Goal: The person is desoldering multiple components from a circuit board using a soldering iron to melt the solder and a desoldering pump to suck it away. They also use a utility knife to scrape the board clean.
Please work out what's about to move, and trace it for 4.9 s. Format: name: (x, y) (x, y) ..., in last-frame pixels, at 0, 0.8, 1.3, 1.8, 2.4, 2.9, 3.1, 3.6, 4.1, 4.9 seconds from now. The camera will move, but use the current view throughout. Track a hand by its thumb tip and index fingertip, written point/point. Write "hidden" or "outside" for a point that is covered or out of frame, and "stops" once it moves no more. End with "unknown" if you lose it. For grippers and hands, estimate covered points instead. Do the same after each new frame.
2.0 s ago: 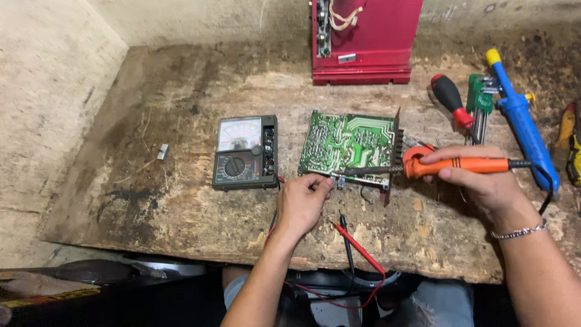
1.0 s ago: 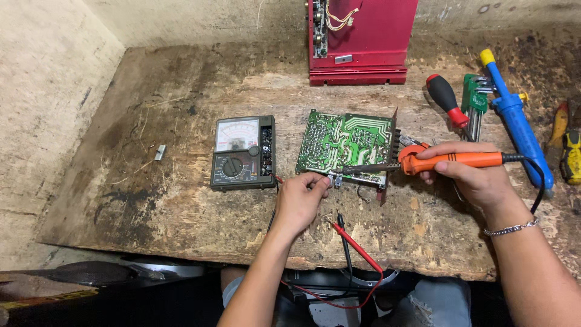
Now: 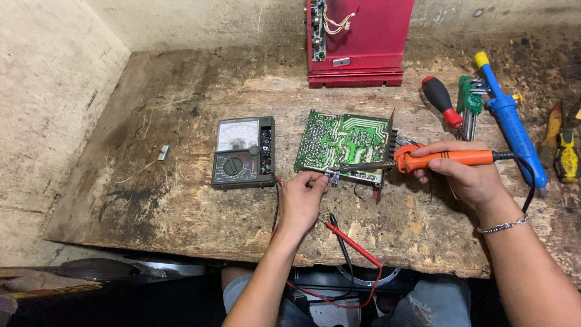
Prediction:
left hand: (325, 178)/(328, 180) (320, 174)/(325, 175) (319, 171)/(323, 172) (319, 173)/(325, 172) (318, 169)/(323, 171) stops

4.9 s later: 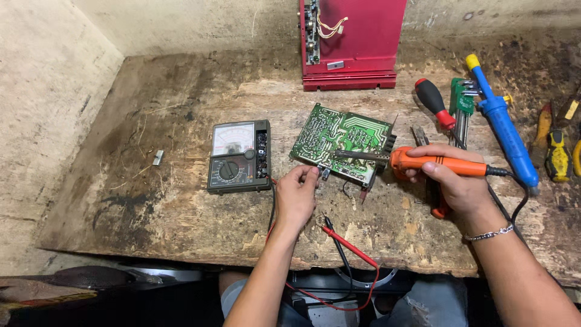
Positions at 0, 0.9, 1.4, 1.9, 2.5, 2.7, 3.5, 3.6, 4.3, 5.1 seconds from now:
orange soldering iron: (418, 162) (425, 156) (428, 140) (442, 136) (414, 171) (387, 177) (432, 196) (434, 194) (421, 203) (420, 208)
orange and yellow solder spool: (404, 163) (404, 163) (404, 163) (421, 160) (367, 212) (364, 227) (304, 203) stops
left hand: (314, 171)/(319, 171) (317, 170)/(319, 170) (293, 156)/(293, 136) (318, 183)/(310, 166) (369, 208)/(366, 186) (374, 222)/(374, 201) (321, 194)/(313, 190) (316, 196)/(314, 193) (312, 197)/(312, 198) (306, 193)/(309, 189)
right hand: (423, 165)/(412, 155) (435, 159)/(426, 146) (398, 175)/(414, 145) (420, 164)/(431, 135) (386, 214)/(408, 187) (372, 206)/(380, 191) (435, 209)/(434, 188) (438, 198)/(438, 184) (419, 203)/(416, 194) (417, 211)/(414, 200)

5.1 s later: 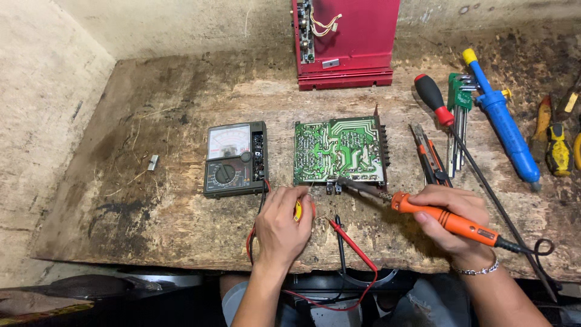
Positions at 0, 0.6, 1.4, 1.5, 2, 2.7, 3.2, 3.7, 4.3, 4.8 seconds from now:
orange and yellow solder spool: (302, 211) (307, 211) (313, 208) (313, 208) (312, 207) stops
left hand: (304, 196)/(306, 192) (315, 199)/(317, 194) (319, 196)/(322, 192) (319, 196)/(322, 192) (317, 196)/(321, 191) (320, 194)/(322, 189) stops

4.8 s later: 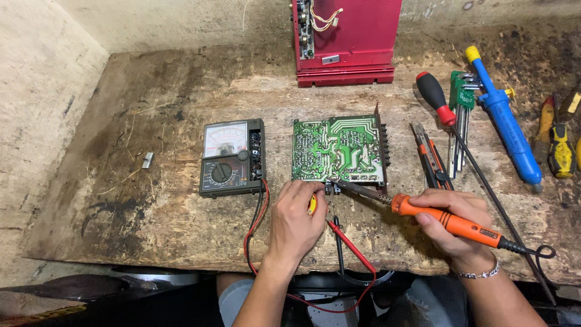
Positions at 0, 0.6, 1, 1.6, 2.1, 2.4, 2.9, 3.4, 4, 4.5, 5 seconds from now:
orange soldering iron: (421, 212) (422, 210) (423, 211) (428, 209) (424, 206) (423, 200) stops
orange and yellow solder spool: (312, 205) (313, 201) (313, 200) (296, 199) (283, 198) (275, 197) stops
left hand: (319, 193)/(321, 188) (321, 192)/(318, 180) (321, 190)/(319, 179) (316, 201)/(306, 191) (328, 192)/(318, 182) (332, 209)/(318, 187) (326, 191)/(331, 191) stops
right hand: (420, 214)/(416, 201) (422, 212)/(419, 199) (424, 212)/(419, 200) (430, 213)/(426, 197) (427, 210)/(424, 196) (422, 212)/(424, 191) (424, 201)/(426, 185) (424, 198)/(423, 188) (424, 197)/(422, 187) (431, 195)/(427, 186) (425, 197)/(423, 187)

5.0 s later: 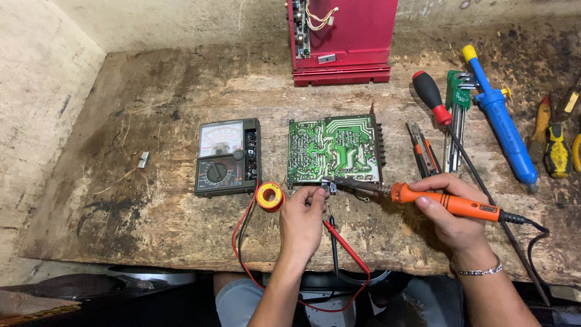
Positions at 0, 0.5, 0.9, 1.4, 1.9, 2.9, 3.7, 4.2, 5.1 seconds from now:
orange soldering iron: (418, 197) (420, 198) (423, 198) (420, 199) (429, 199) (385, 260) (360, 259) (362, 259) (366, 256)
right hand: (419, 197)/(418, 187) (419, 197)/(418, 187) (425, 197)/(422, 187) (421, 199)/(419, 189) (432, 201)/(429, 190) (383, 273)/(392, 254) (355, 269)/(359, 246) (358, 271)/(361, 248) (363, 265)/(367, 245)

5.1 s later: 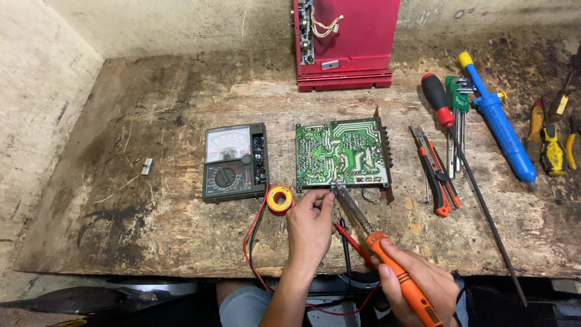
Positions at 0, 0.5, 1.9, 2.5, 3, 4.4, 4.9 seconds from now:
orange soldering iron: (387, 254) (394, 250) (507, 198) (491, 189) (435, 213) (426, 215) (449, 197)
blue desoldering pump with yellow cap: (491, 112) (491, 112) (372, 298) (364, 265) (267, 125) (283, 138) (222, 148)
left hand: (330, 197)/(332, 198) (330, 197)/(333, 198) (390, 307)/(381, 275) (391, 278)/(379, 254) (269, 125)/(267, 110) (274, 144)/(284, 109) (203, 165)/(261, 147)
right hand: (384, 263)/(387, 243) (394, 260)/(394, 237) (553, 254)/(509, 202) (514, 234)/(481, 183) (442, 213)/(436, 200) (431, 215)/(424, 205) (466, 224)/(457, 196)

